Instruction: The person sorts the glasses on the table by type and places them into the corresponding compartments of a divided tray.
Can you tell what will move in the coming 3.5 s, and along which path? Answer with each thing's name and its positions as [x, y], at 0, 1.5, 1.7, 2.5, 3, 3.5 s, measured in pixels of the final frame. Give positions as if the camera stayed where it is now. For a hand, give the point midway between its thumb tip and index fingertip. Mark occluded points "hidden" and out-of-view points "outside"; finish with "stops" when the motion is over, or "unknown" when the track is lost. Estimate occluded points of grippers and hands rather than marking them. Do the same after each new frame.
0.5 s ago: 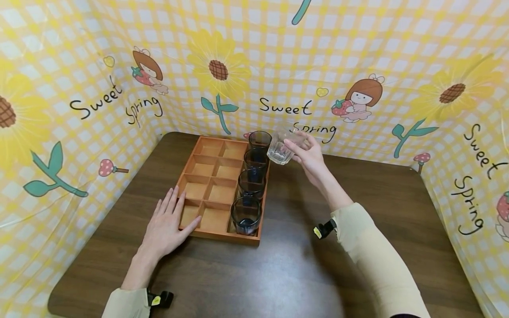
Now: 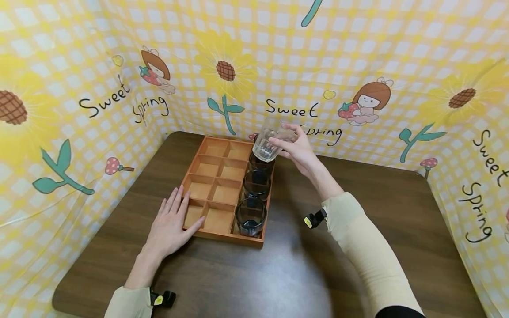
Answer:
clear glass: [268, 144] [241, 138] [240, 140] [238, 146] [237, 148] hidden
right hand: [269, 132] [232, 136] [231, 137] [230, 142] [231, 143] unknown

